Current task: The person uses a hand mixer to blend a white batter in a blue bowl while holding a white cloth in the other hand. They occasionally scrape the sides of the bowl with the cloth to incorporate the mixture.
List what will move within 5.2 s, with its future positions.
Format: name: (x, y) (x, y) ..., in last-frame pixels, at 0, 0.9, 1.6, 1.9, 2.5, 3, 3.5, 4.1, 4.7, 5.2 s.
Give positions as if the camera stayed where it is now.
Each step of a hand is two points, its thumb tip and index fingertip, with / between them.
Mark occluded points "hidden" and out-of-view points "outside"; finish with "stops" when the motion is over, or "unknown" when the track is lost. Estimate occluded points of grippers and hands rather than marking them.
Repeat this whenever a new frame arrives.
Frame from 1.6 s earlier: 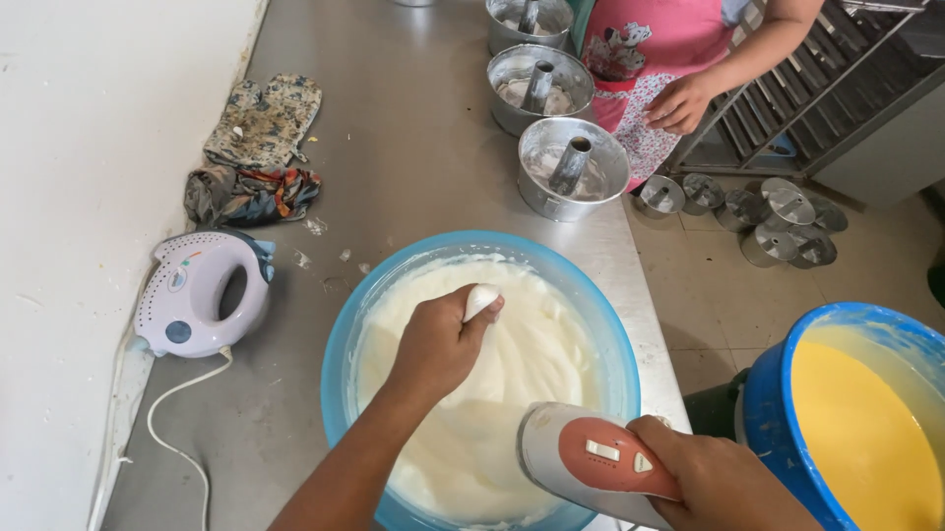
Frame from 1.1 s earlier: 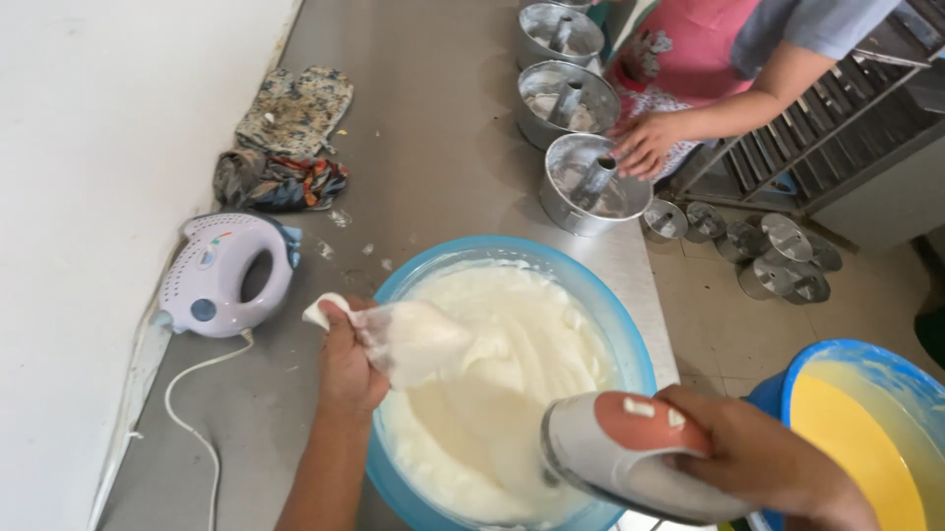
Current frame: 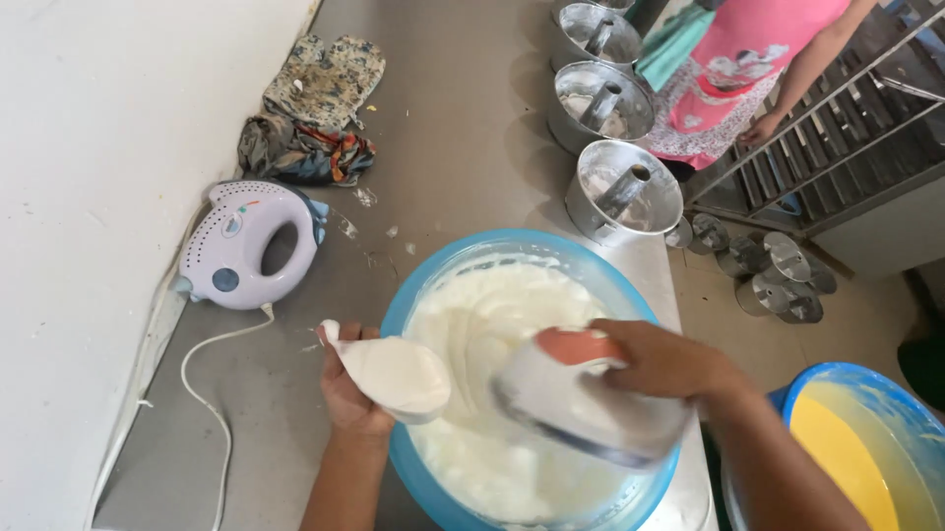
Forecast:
white and orange hand mixer: (588, 394) (546, 328) (565, 349) (672, 356) (637, 324) (598, 285) (634, 353) (632, 348) (629, 318) (649, 454)
white cloth-like pouch: (393, 373) (400, 371) (398, 372) (400, 375) (399, 375) (398, 378) (393, 378) (396, 375) (397, 382) (415, 368)
left hand: (319, 335)/(345, 352) (328, 326)/(354, 357) (326, 329)/(349, 350) (329, 330)/(356, 360) (328, 329)/(354, 356) (325, 328)/(348, 353) (315, 333)/(336, 353) (319, 326)/(342, 348) (331, 329)/(351, 357) (347, 314)/(373, 337)
right hand: (601, 374)/(583, 323) (568, 326)/(550, 295) (589, 341)/(570, 309) (692, 353)/(670, 332) (669, 335)/(664, 315) (617, 291)/(615, 249) (646, 334)/(626, 294) (645, 339)/(626, 299) (659, 309)/(645, 292) (687, 453)/(666, 437)

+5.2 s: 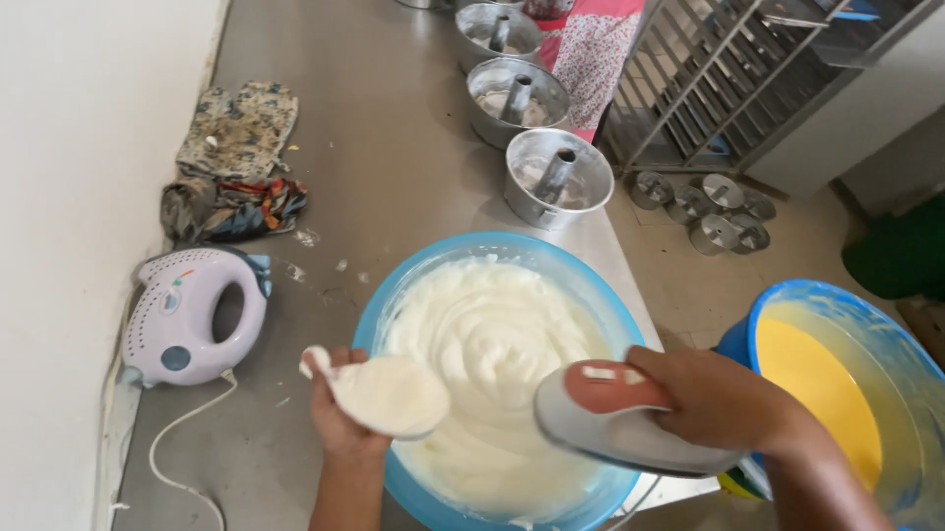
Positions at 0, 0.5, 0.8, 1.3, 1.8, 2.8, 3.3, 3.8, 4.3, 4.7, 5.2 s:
white and orange hand mixer: (623, 417) (645, 430) (646, 433) (650, 431) (652, 387) (573, 357) (517, 278) (618, 369) (511, 263) (573, 366) (599, 331)
white cloth-like pouch: (390, 394) (544, 262) (519, 281) (523, 298) (436, 355) (386, 414) (385, 426) (375, 443) (395, 438) (376, 445) (396, 430)
left hand: (310, 359)/(341, 375) (555, 255)/(538, 268) (537, 281)/(509, 282) (544, 296)/(519, 290) (359, 305)/(394, 328) (296, 376)/(326, 399) (290, 385)/(324, 409) (270, 408)/(307, 434) (297, 402)/(328, 424) (267, 414)/(303, 436) (296, 395)/(334, 417)
right hand: (655, 407)/(634, 398) (677, 435)/(669, 412) (685, 452)/(680, 422) (679, 471)/(666, 410) (683, 375)/(661, 353) (579, 328)/(560, 294) (533, 269)/(530, 245) (629, 346)/(595, 321) (528, 260)/(520, 217) (586, 340)/(546, 314) (609, 315)/(589, 302)

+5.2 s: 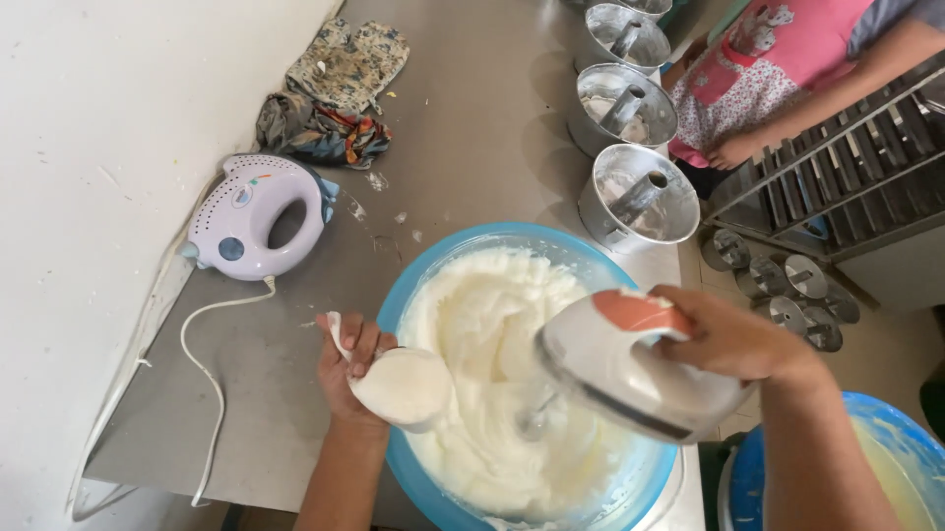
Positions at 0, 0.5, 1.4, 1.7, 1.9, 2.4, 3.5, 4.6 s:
white and orange hand mixer: (635, 361) (653, 327) (563, 300) (625, 450) (650, 477) (645, 477) (664, 438) (618, 333)
white cloth-like pouch: (400, 385) (401, 388) (374, 383) (482, 297) (567, 291) (569, 300) (472, 322) (377, 352)
left hand: (320, 318)/(348, 351) (323, 318)/(349, 352) (270, 318)/(314, 353) (506, 293)/(495, 305) (585, 297)/(560, 274) (588, 279)/(599, 277) (426, 315)/(471, 309) (381, 358)/(390, 328)
right hand: (652, 349)/(634, 329) (684, 321)/(664, 296) (586, 312)/(584, 280) (668, 458)/(655, 427) (688, 502)/(686, 468) (677, 503)/(680, 459) (720, 440)/(679, 414) (645, 324)/(627, 302)

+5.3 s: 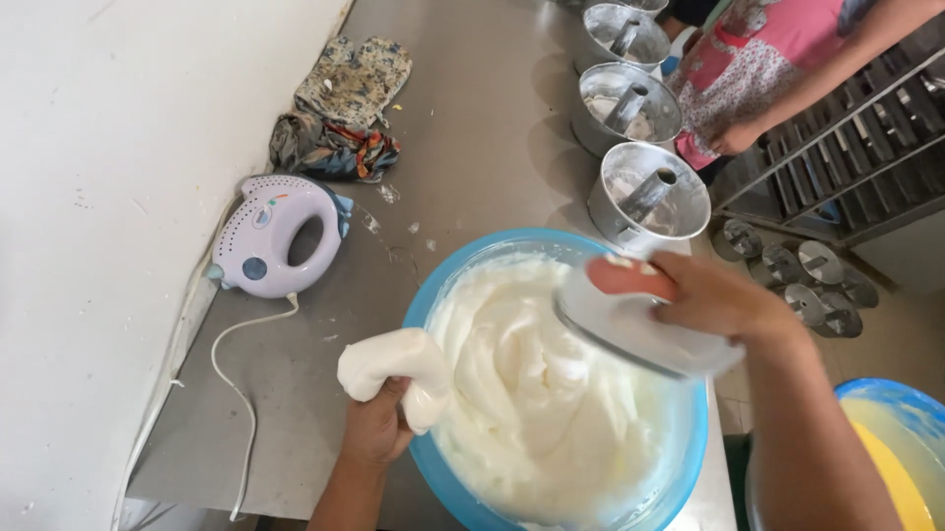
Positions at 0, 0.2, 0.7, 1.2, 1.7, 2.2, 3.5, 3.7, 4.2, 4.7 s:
white and orange hand mixer: (638, 314) (533, 344) (547, 325) (551, 308) (604, 334) (630, 387) (693, 491) (694, 490) (687, 486) (656, 333)
white cloth-like pouch: (399, 369) (394, 368) (394, 365) (404, 372) (404, 376) (402, 374) (608, 332) (565, 362) (568, 325) (422, 380)
left hand: (400, 372)/(409, 344) (396, 372)/(404, 345) (390, 375)/(391, 337) (341, 372)/(417, 325) (348, 371)/(414, 332) (348, 369)/(415, 328) (636, 343)/(598, 330) (591, 365)/(558, 357) (588, 331)/(554, 335) (385, 347)/(404, 337)
right hand: (659, 310)/(646, 290) (568, 353)/(551, 329) (580, 340)/(568, 315) (579, 321)/(570, 297) (644, 347)/(625, 327) (671, 396)/(649, 368) (730, 524)/(730, 489) (738, 519)/(734, 484) outside/(721, 463) (682, 329)/(674, 305)

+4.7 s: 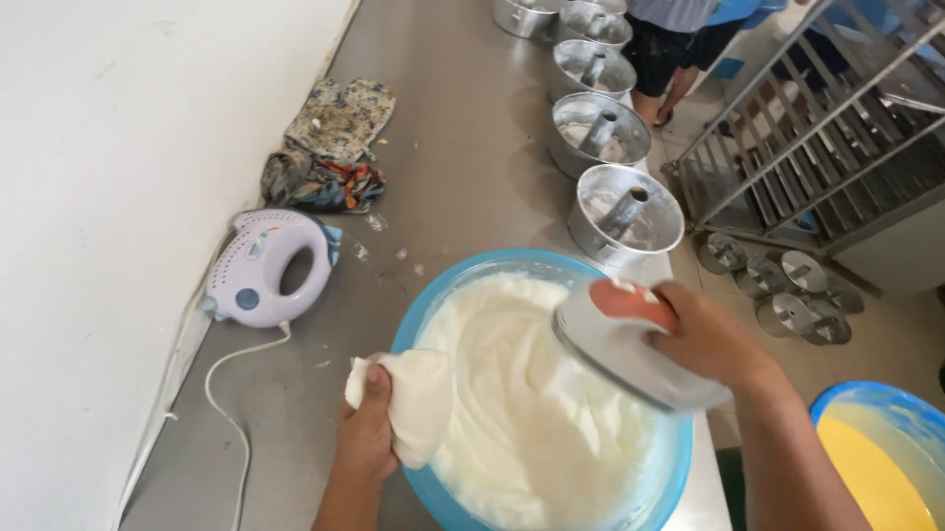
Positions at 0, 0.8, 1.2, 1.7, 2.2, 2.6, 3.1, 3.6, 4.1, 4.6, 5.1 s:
white and orange hand mixer: (632, 341) (659, 410) (631, 391) (644, 373) (629, 337) (595, 406) (572, 396) (549, 378) (657, 483) (667, 488) (666, 484)
white cloth-like pouch: (411, 398) (415, 391) (422, 392) (417, 393) (422, 397) (419, 399) (416, 399) (417, 372) (612, 326) hidden hidden
left hand: (373, 367)/(392, 358) (375, 359)/(399, 352) (384, 364)/(405, 356) (377, 366)/(400, 357) (381, 370)/(404, 359) (375, 368)/(407, 371) (373, 368)/(400, 367) (377, 355)/(405, 337) (629, 339)/(591, 329) (602, 364)/(567, 368) (569, 336)/(534, 344)
right hand: (655, 335)/(646, 313) (684, 381)/(658, 371) (655, 369)/(641, 356) (666, 353)/(647, 341) (650, 323)/(637, 303) (613, 380)/(589, 360) (598, 375)/(575, 364) (579, 376)/(563, 351) (692, 503)/(689, 475) (692, 520)/(684, 463) (693, 505)/(687, 463)

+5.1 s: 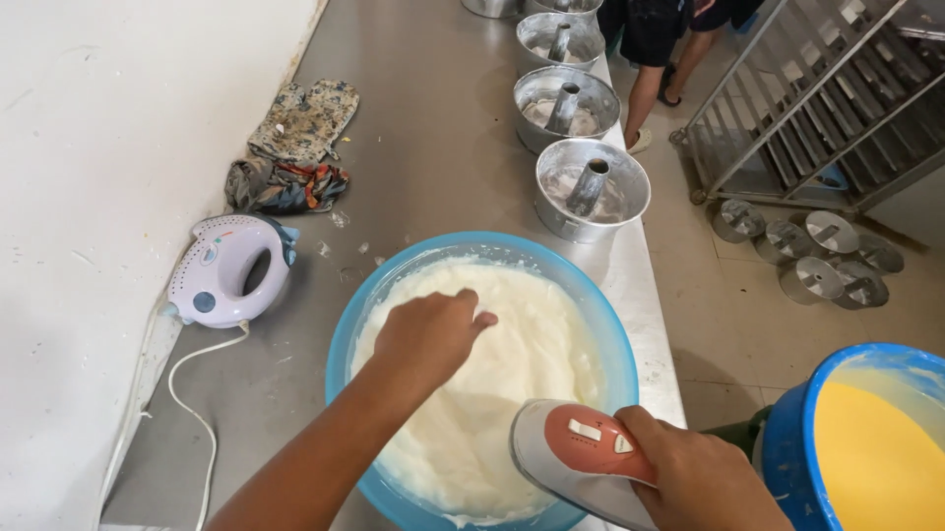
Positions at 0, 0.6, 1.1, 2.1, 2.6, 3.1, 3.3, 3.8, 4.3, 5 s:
white and orange hand mixer: (594, 460) (494, 307) (480, 304) (538, 333) (512, 280) (538, 295) (456, 348) (469, 317) (592, 442) (589, 445)
white cloth-like pouch: hidden (358, 385) (351, 399) (350, 395) (353, 399) (354, 399) (356, 404) (345, 390) (407, 352) (511, 288)
left hand: (489, 317)/(459, 328) (293, 346)/(339, 363) (277, 369)/(324, 373) (277, 364)/(328, 368) (284, 367)/(326, 373) (284, 367)/(331, 375) (286, 373)/(330, 377) (278, 368)/(317, 364) (510, 327)/(475, 310) (520, 291)/(520, 288)
right hand: (617, 481)/(617, 438) (514, 309)/(511, 283) (503, 308)/(493, 279) (572, 344)/(557, 319) (527, 281)/(530, 255) (553, 289)/(549, 276) (478, 344)/(468, 322) (490, 322)/(481, 299) (620, 465)/(616, 423) (613, 470)/(615, 428)

